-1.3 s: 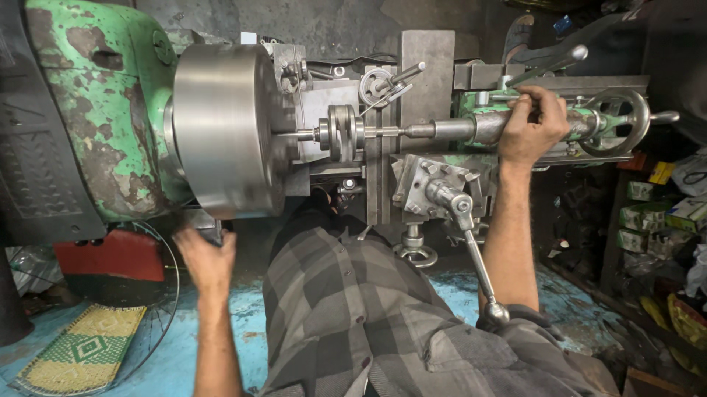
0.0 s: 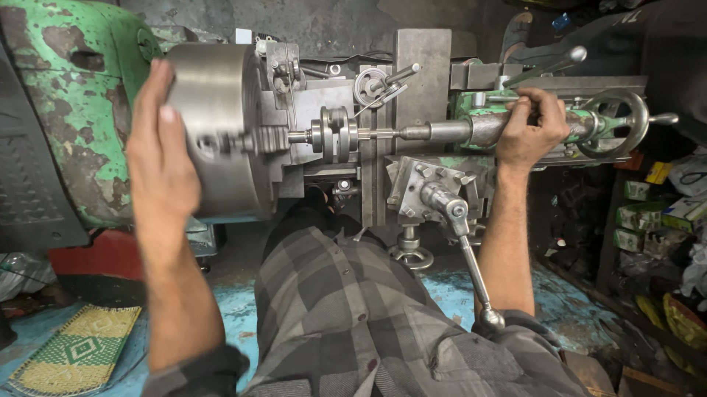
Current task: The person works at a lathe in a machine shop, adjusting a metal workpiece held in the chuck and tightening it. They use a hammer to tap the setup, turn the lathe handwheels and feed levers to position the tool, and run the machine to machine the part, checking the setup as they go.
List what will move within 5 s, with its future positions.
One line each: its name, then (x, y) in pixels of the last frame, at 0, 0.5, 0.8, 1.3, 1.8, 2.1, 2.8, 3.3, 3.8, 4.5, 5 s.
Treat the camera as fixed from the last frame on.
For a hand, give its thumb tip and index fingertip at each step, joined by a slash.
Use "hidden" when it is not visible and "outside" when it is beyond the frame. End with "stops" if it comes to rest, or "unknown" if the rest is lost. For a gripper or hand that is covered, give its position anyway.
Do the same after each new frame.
round steel lathe chuck: (221, 132) (217, 133) (215, 133) (217, 132) (217, 132) (218, 128) (219, 119) (217, 175) stops
small steel crankshaft: (335, 135) (336, 135) (336, 135) (337, 134) (335, 133) (336, 127) (335, 112) (338, 132) stops
long-handled sledge hammer: hidden hidden hidden hidden hidden hidden hidden outside outside outside (436, 298)
short cylindrical metal punch: hidden hidden hidden hidden hidden hidden (484, 166) (436, 335) (180, 345) (114, 339) (210, 231)
left hand: (164, 111)/(165, 70) (237, 220)/(198, 209) (203, 203)/(160, 180) (173, 127)/(144, 120) (207, 217)/(188, 207) (219, 212)/(207, 195) (202, 184)/(190, 167) (269, 278)/(242, 238) (149, 355)/(176, 327) (87, 341)/(124, 328) (204, 228)/(229, 231)
right hand: (528, 99)/(521, 91) (529, 100)/(523, 93) (529, 100)/(522, 92) (528, 101)/(523, 92) (530, 99)/(522, 92) (525, 96)/(520, 88) (464, 184)/(479, 177) (422, 366)/(418, 322) (86, 288)/(91, 267) (157, 285)/(158, 252) (380, 259)/(391, 225)

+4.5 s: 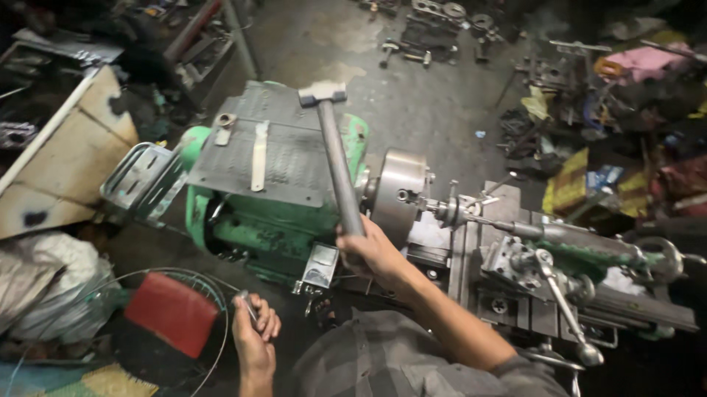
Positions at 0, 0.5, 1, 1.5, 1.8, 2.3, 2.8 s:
long-handled sledge hammer: (336, 160) (550, 235) (592, 296) (537, 273) (638, 281) (500, 256) (437, 243)
short cylindrical metal punch: (250, 309) (373, 232) (445, 202) (453, 202) (454, 213) (452, 215) (352, 232)
left hand: (237, 299)/(258, 304) (375, 225)/(381, 239) (452, 208)/(455, 197) (459, 209)/(462, 196) (453, 216)/(464, 202) (453, 218)/(465, 202) (360, 241)/(357, 227)
right hand: (343, 243)/(343, 231) (488, 275)/(496, 257) (512, 306)/(531, 293) (497, 279)/(513, 263) (573, 309)/(577, 269) (475, 251)/(474, 252) (416, 245)/(422, 213)

